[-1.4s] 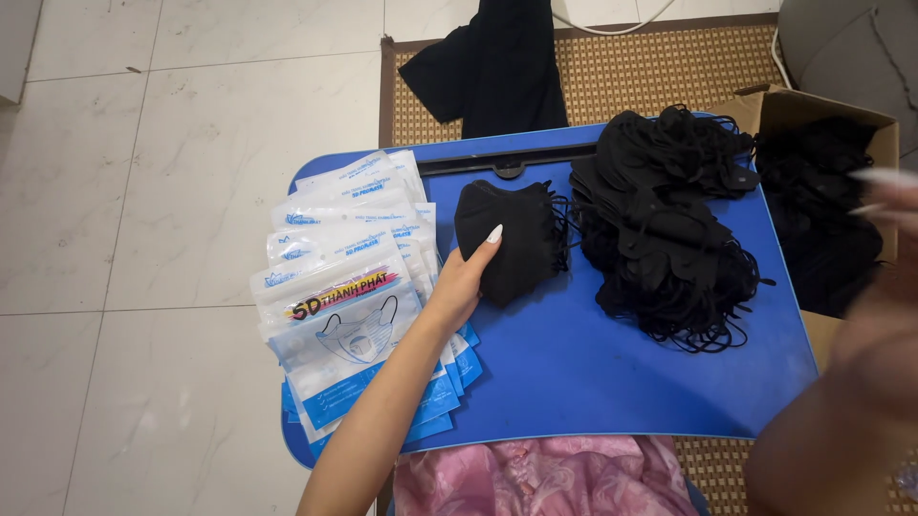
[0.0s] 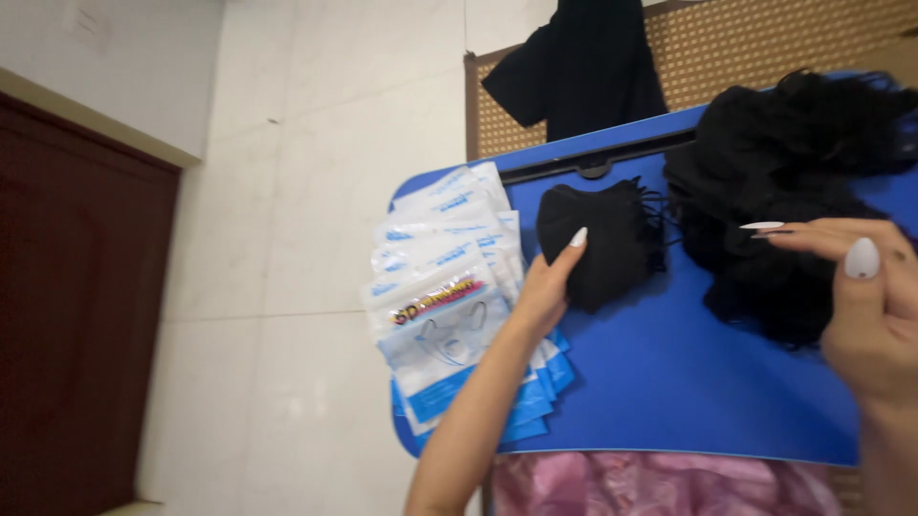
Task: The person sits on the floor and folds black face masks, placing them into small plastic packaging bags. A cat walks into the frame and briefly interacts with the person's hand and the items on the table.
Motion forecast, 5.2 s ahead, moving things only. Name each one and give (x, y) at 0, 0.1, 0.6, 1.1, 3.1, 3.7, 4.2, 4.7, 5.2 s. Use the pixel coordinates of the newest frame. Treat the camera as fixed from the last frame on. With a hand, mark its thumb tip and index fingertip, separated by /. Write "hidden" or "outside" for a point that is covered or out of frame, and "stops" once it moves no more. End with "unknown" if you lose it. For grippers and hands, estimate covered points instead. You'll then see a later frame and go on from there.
small stack of black face masks: (597, 241) (598, 241) (599, 245) (597, 244) (610, 252) (598, 267) (598, 267) (600, 253) (598, 243)
left hand: (582, 238)/(590, 228) (584, 239)/(591, 229) (584, 242)/(588, 232) (582, 242)/(584, 230) (596, 245)/(604, 238) (587, 274)/(549, 222) (543, 282)/(505, 241) (586, 240)/(532, 231) (576, 241)/(587, 239)
right hand: (861, 244)/(782, 240) (850, 243)/(776, 241) (846, 244)/(771, 246) (844, 243)/(772, 243) outside/(849, 222) unknown

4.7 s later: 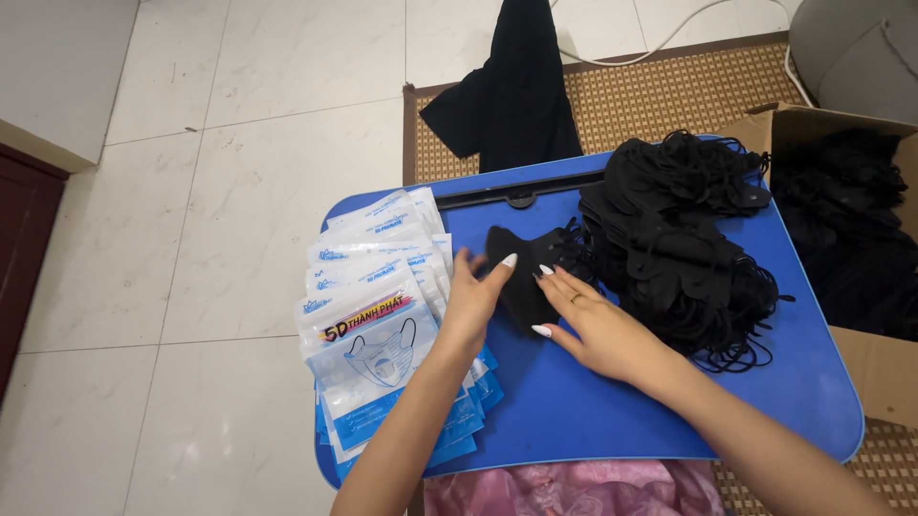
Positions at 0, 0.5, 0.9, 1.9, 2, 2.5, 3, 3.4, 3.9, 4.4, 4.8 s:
small stack of black face masks: (531, 272) (529, 263) (528, 266) (522, 266) (518, 264) (496, 247) (538, 279) (537, 278) (527, 279) stops
thick bundle of black face masks: (633, 182) (633, 182) (632, 185) (680, 145) (696, 126) (676, 162) (546, 261) hidden hidden hidden hidden
left hand: (519, 259)/(469, 251) (510, 260)/(520, 260) (509, 263)/(519, 265) (502, 257)/(513, 255) (499, 253)/(510, 248) (473, 237)/(481, 217) (527, 262)/(517, 249) (523, 260)/(517, 258) (514, 271)/(518, 268) (513, 277)/(524, 274) (507, 285)/(518, 271)
right hand: (543, 329)/(540, 282) (661, 205)/(648, 165) (685, 223)/(635, 160) (708, 150)/(716, 151) (735, 129)/(758, 154) (722, 148)/(701, 109) (546, 241)/(542, 227) (568, 264)/(567, 214) (537, 337)/(521, 288) stops

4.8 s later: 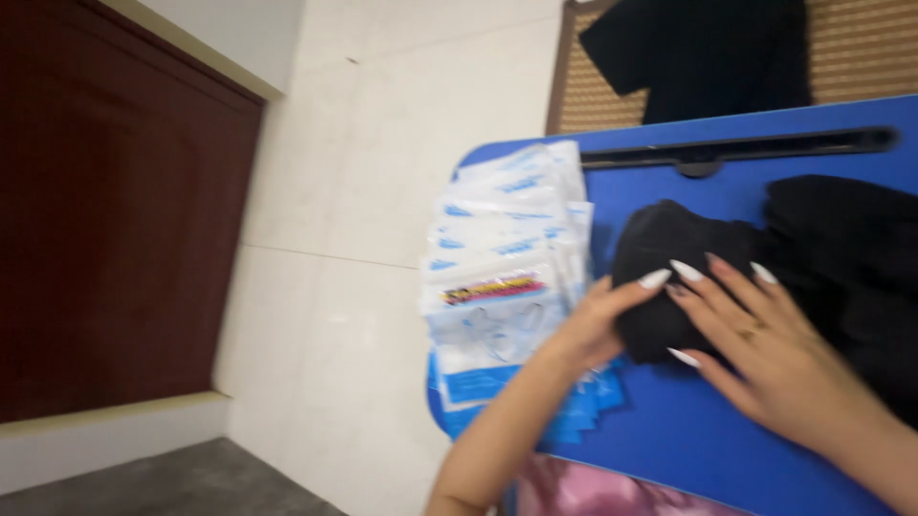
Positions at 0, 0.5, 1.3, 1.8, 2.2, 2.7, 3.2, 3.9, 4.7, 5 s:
small stack of black face masks: (683, 280) (694, 291) (689, 284) (703, 274) (675, 226) (672, 235) (676, 238) (678, 237) (672, 222) (675, 231)
large pile of black face masks: (858, 272) (858, 272) (858, 272) (858, 272) outside outside outside outside outside outside
left hand: (661, 282)/(680, 263) (677, 292)/(697, 277) (672, 288)/(692, 271) (674, 265)/(702, 242) (641, 218)/(674, 193) (650, 235)/(678, 212) (664, 243)/(683, 214) (663, 248)/(665, 214) (661, 240)/(677, 210) (669, 239)/(682, 208)
right hand: (693, 360)/(679, 294) (711, 364)/(694, 298) (711, 366)/(693, 297) (811, 331)/(803, 271) (803, 314)/(862, 217) (659, 316)/(672, 250) (698, 300)/(684, 247) (890, 352)/(914, 263) (673, 293)/(678, 232) (726, 274)/(730, 215)

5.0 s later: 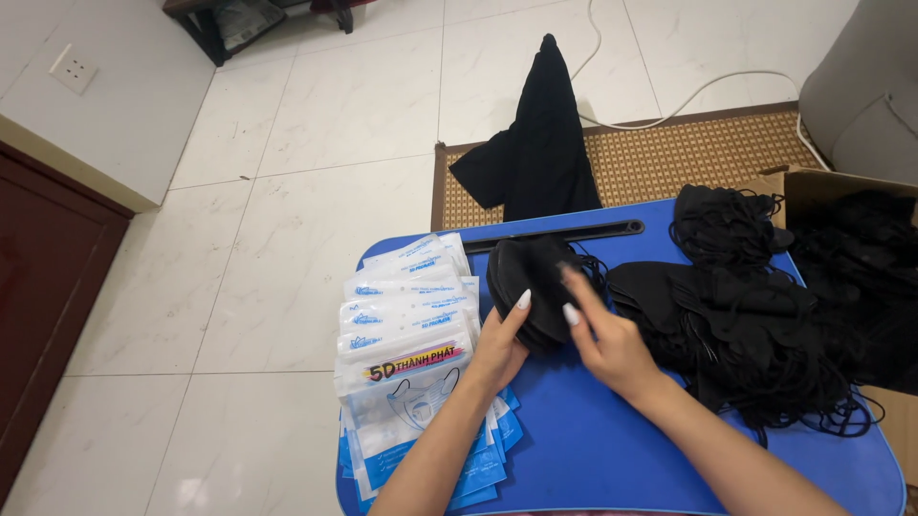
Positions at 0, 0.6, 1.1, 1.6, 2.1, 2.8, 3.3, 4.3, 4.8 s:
left hand: (531, 295)/(536, 274) (535, 296)/(539, 275) (527, 296)/(534, 275) (527, 296)/(533, 273) (511, 292)/(534, 277) (524, 297)/(530, 277) (527, 300)/(530, 282) stops
right hand: (570, 314)/(565, 271) (541, 327)/(544, 282) (581, 308)/(575, 266) (543, 329)/(549, 275) (545, 333)/(553, 273) (548, 323)/(552, 273) (561, 315)/(557, 272) (584, 315)/(574, 270) (545, 329)/(550, 281)

